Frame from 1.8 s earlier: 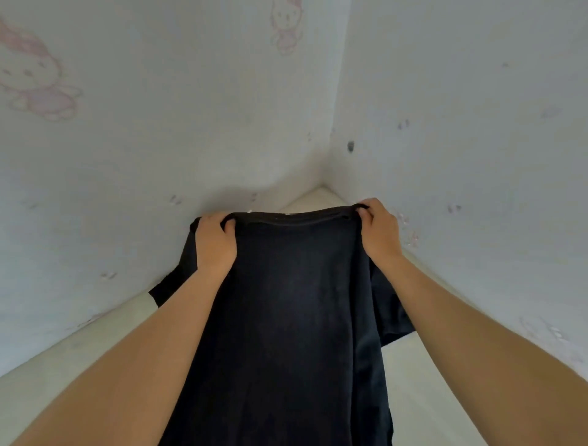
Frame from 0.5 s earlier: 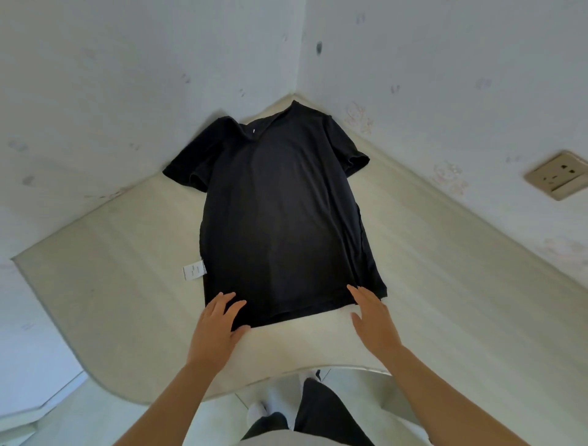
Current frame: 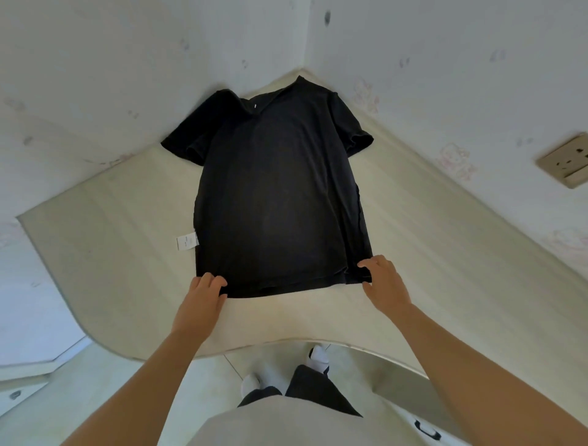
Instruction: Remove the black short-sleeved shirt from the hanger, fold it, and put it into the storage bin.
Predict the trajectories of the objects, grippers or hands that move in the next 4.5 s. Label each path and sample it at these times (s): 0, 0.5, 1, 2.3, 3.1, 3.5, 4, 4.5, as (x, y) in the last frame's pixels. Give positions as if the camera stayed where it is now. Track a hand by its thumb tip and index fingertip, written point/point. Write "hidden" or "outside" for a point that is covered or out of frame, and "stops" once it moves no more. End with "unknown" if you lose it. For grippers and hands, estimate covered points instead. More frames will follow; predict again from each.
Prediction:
black short-sleeved shirt: (276, 189) (282, 199) (289, 219) (294, 231) (278, 214) (270, 197) (269, 191) (271, 205)
left hand: (224, 292)/(224, 284) (217, 310)/(218, 305) (185, 332)/(189, 328) (243, 293)/(244, 274) (243, 176)/(241, 158) (218, 136)/(219, 121) (188, 154)/(170, 148) (137, 152)/(131, 153)
right hand: (369, 282)/(360, 266) (402, 291)/(390, 286) (426, 308)/(415, 289) (358, 268)/(350, 255) (285, 174)/(284, 155) (265, 146)/(257, 130) (256, 139)/(249, 122) (224, 183)/(215, 159)

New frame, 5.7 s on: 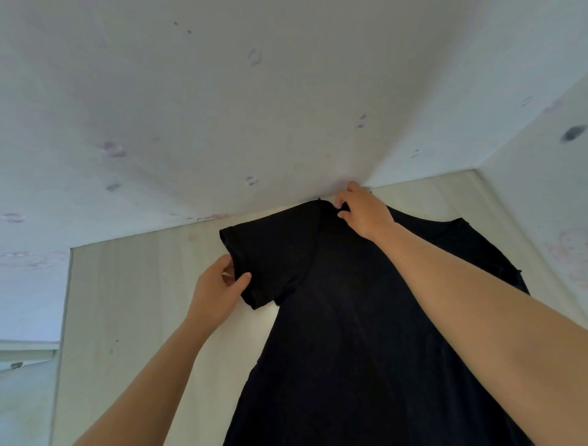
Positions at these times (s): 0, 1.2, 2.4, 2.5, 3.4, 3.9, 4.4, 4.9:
black short-sleeved shirt: (372, 363) (419, 376) (413, 377) (414, 374) (410, 366) (425, 423) outside outside
left hand: (247, 273)/(246, 265) (405, 230)/(416, 213) (373, 227)/(373, 234) (375, 214)/(377, 218) (364, 222)/(371, 188) (340, 425)/(327, 372) outside outside
right hand: (339, 210)/(338, 205) (420, 347)/(427, 335) (421, 314)/(422, 303) (426, 312)/(424, 302) (426, 324)/(429, 312) (429, 401)/(427, 388) outside outside/(314, 423)

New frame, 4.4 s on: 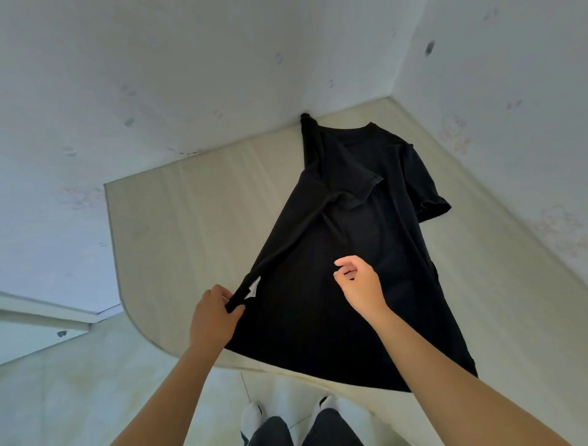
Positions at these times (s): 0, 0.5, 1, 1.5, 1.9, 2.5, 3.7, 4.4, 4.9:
black short-sleeved shirt: (354, 244) (340, 255) (349, 253) (344, 258) (357, 247) (349, 225) (343, 202) (347, 230) (349, 222)
left hand: (241, 303)/(230, 301) (238, 331)/(246, 317) (296, 364)/(305, 349) (278, 312)/(284, 311) (294, 227)/(286, 213) (293, 162)/(290, 170) (334, 162)/(326, 151) (365, 196)/(363, 173) (398, 192)/(398, 178)
right hand: (337, 273)/(336, 263) (277, 251)/(280, 245) (328, 299)/(336, 278) (344, 286)/(339, 279) (365, 200)/(362, 196) (354, 165)/(357, 167) (349, 162)/(362, 167) (429, 181)/(437, 186) (456, 182)/(458, 199)

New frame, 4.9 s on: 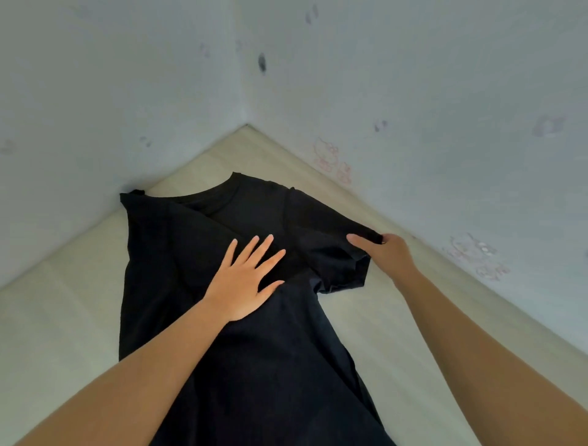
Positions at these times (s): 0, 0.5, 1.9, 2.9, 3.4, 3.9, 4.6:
black short-sleeved shirt: (234, 340) (266, 318) (227, 320) (226, 350) (225, 394) outside outside
left hand: (283, 280)/(281, 247) (306, 204)/(314, 183) (188, 261)/(181, 264) (216, 370)/(215, 331) outside outside outside
right hand: (349, 235)/(360, 250) (355, 233)/(366, 230) (249, 201)/(230, 184) (273, 335)/(263, 309) outside outside outside

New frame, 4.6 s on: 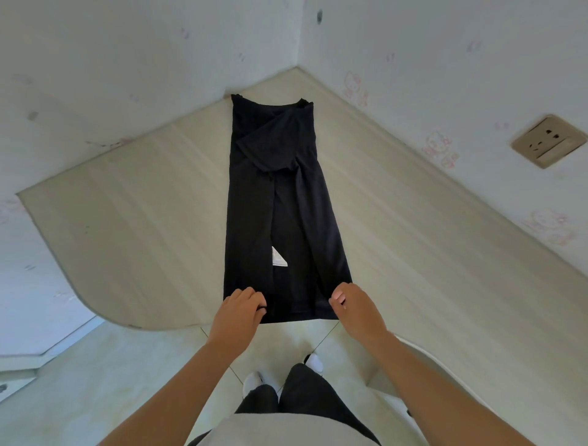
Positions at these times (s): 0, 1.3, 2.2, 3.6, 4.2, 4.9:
black short-sleeved shirt: (278, 207) (283, 205) (289, 224) (283, 221) (287, 204) (285, 207)
left hand: (265, 305)/(264, 304) (260, 312)/(266, 304) (270, 269)/(270, 245) (228, 239)/(232, 245) (247, 178)/(237, 175) (251, 189)/(240, 203)
right hand: (334, 299)/(335, 301) (321, 313)/(312, 305) (333, 259)/(328, 237) (353, 241)/(361, 255) (327, 188)/(328, 176) (316, 189)/(319, 197)

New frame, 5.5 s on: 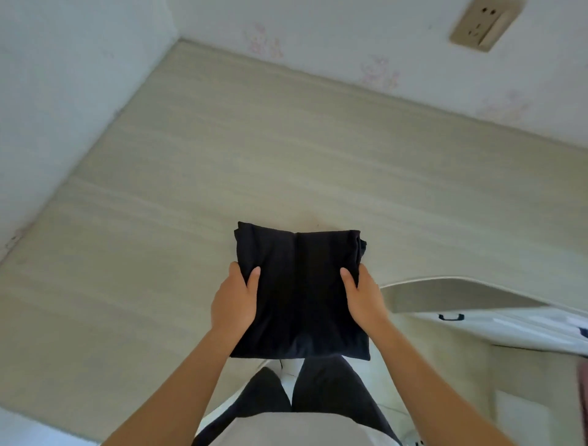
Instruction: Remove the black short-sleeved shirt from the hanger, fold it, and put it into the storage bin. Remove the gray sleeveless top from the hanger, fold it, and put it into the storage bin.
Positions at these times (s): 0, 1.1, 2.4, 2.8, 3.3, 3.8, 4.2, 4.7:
black short-sleeved shirt: (300, 292) outside outside outside hidden hidden hidden hidden
left hand: (256, 267)/(245, 276) outside outside outside unknown
right hand: (344, 267)/(344, 266) outside outside outside unknown

